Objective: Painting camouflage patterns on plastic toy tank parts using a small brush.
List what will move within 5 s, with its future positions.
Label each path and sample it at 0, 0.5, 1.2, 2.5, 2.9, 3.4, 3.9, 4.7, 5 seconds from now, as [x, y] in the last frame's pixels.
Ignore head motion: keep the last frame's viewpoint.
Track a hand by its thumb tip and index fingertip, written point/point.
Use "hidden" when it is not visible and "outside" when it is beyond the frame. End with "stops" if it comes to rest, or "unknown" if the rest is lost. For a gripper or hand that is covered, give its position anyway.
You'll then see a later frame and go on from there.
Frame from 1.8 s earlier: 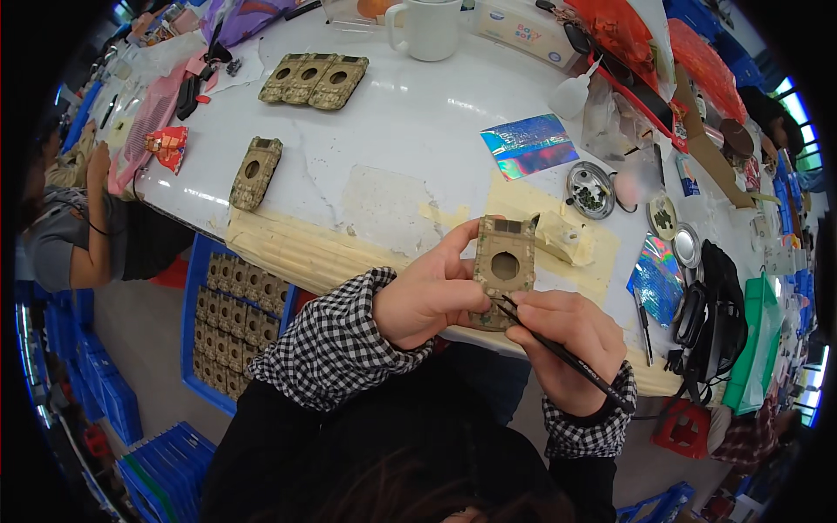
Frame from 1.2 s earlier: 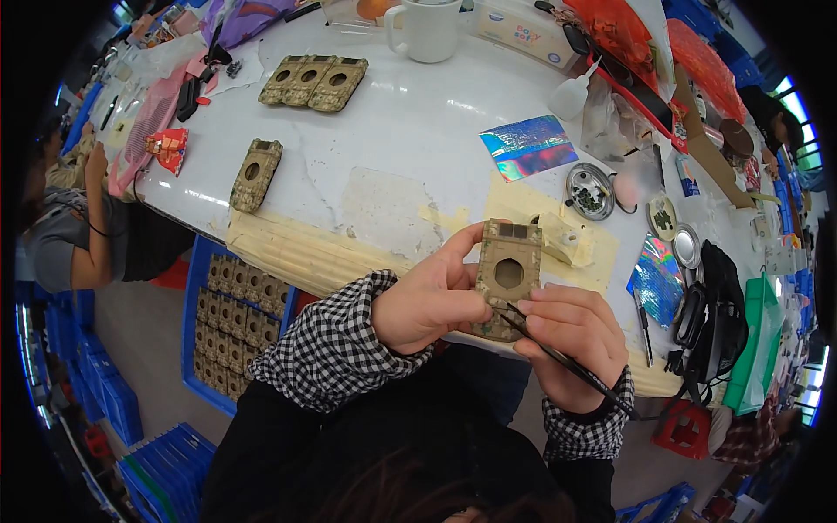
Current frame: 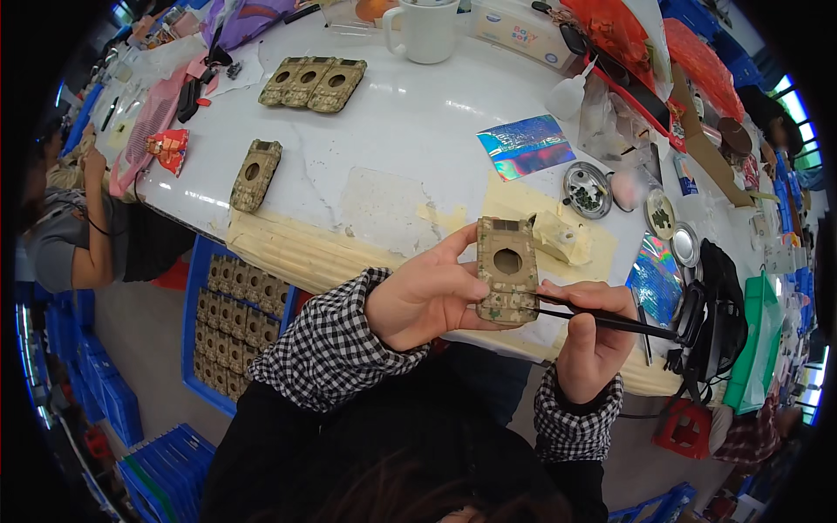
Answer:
camouflage toy tank hull: [506, 269] [518, 260] [514, 255] [422, 192] stops
black tweezers: [611, 320] [614, 310] [607, 321] [609, 376] [549, 386] [551, 385] [549, 386] [581, 375] [608, 338]
left hand: [484, 285]/[509, 229] [483, 243]/[516, 229] [486, 261]/[494, 194] [391, 189]/[425, 164] unknown
right hand: [571, 318]/[578, 297] [574, 303]/[585, 286] [568, 321]/[576, 302] [592, 360]/[603, 347] [522, 373]/[534, 358] [523, 372]/[534, 357] [521, 373]/[533, 358] [554, 363]/[561, 350] [610, 332]/[594, 330]

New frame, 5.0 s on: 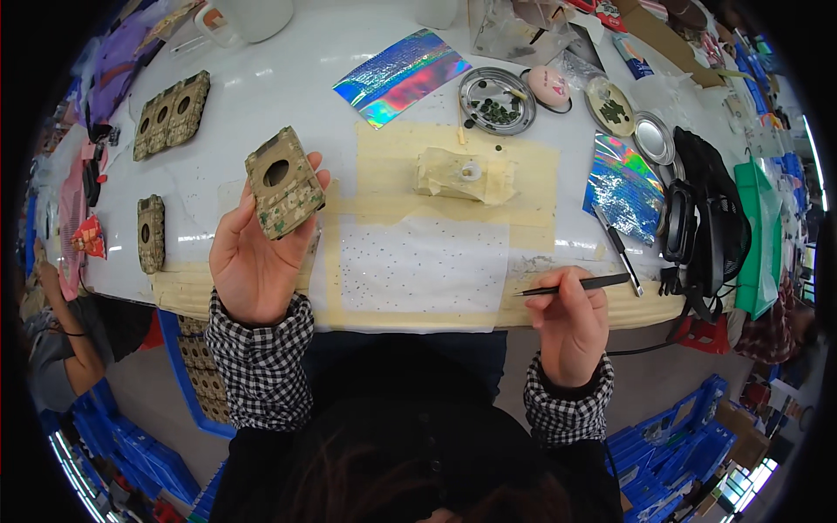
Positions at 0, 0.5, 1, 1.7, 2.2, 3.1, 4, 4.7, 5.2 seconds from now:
camouflage toy tank hull: [284, 182] [285, 181] [285, 182] hidden hidden [291, 185] [274, 182] [312, 205] [382, 238]
black tweezers: [573, 285] [575, 268] [539, 330] [511, 355] [508, 349] [596, 300] [588, 308] [591, 282] [509, 222]
right hand: [574, 277]/[551, 279] [571, 258]/[548, 264] [509, 305]/[512, 293] [480, 326]/[488, 310] [475, 327]/[484, 311] [582, 273]/[596, 270] [565, 277]/[582, 280] [552, 249]/[567, 228] [478, 189]/[489, 158]

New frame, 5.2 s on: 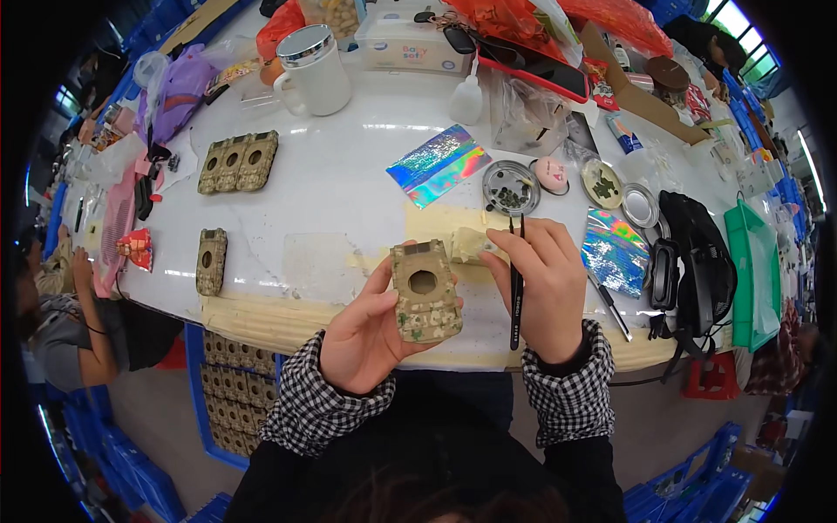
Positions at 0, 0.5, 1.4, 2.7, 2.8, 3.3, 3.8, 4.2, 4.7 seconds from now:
camouflage toy tank hull: [425, 290] [433, 297] [450, 297] [406, 282] [398, 282] [399, 281] [410, 281] [415, 282] [421, 282]
black tweezers: [517, 281] [544, 282] [537, 324] [527, 274] [545, 288] [547, 303] [538, 297] [537, 298] [569, 305]
small wooden applicator stick: [489, 241] [506, 248] [488, 306] [499, 237] stops
left hand: [395, 291]/[419, 248] [400, 296]/[427, 255] [413, 292]/[441, 258] [367, 281]/[400, 247] [362, 281]/[392, 243] [362, 278]/[393, 242] [373, 278]/[407, 249] unknown
right hand: [495, 258]/[503, 235] [516, 259]/[524, 245] [494, 303]/[497, 292] [506, 245]/[517, 227] [515, 256]/[531, 229] [512, 303]/[514, 293] [506, 293]/[507, 294] [506, 294]/[507, 294] [528, 304]/[531, 298]

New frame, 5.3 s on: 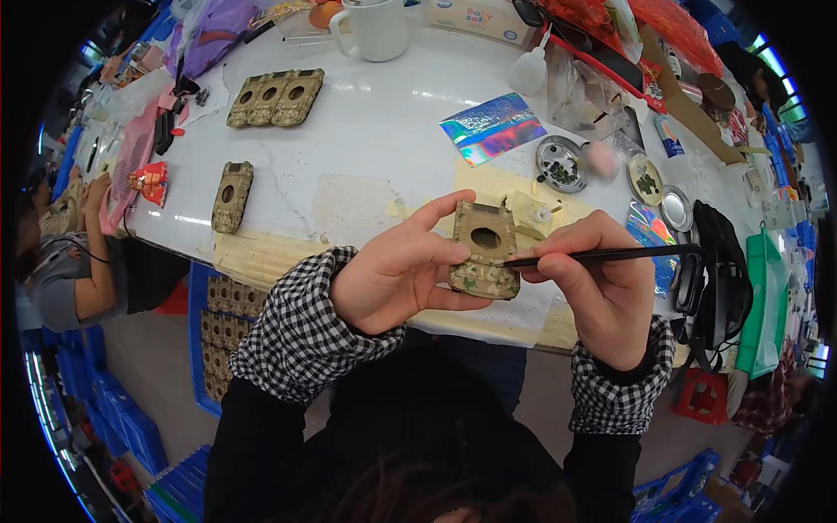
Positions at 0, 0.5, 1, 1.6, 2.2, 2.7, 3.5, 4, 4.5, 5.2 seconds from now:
black tweezers: [602, 255] [598, 260] [597, 262] [597, 265] [596, 262] [594, 260] [595, 259] [593, 260] [593, 260] [631, 239]
right hand: [536, 261]/[541, 256] [533, 265]/[537, 256] [531, 268]/[538, 256] [529, 268]/[537, 256] [531, 267]/[538, 255] [533, 263]/[538, 253] [533, 262]/[539, 251] [530, 264]/[537, 252] [531, 264]/[537, 251] [610, 235]/[603, 219]

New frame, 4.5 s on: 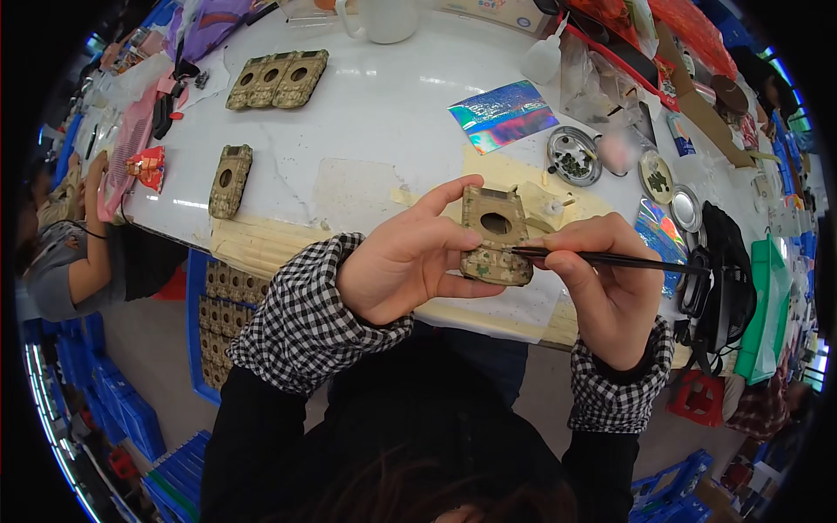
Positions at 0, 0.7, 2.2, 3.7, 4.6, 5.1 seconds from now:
camouflage toy tank hull: [496, 235] [498, 232] [497, 235] [447, 206] hidden hidden
black tweezers: [608, 259] [648, 240] [605, 264] [580, 265] stops
small wooden applicator stick: [566, 203] [566, 203] [547, 230] [569, 212] stops
left hand: [473, 229]/[487, 185] [473, 224]/[489, 185] [472, 227]/[490, 186] [415, 204]/[433, 159] unknown
right hand: [543, 261]/[550, 246] [627, 235]/[619, 217] [577, 233]/[570, 238] [552, 256]/[544, 248] stops

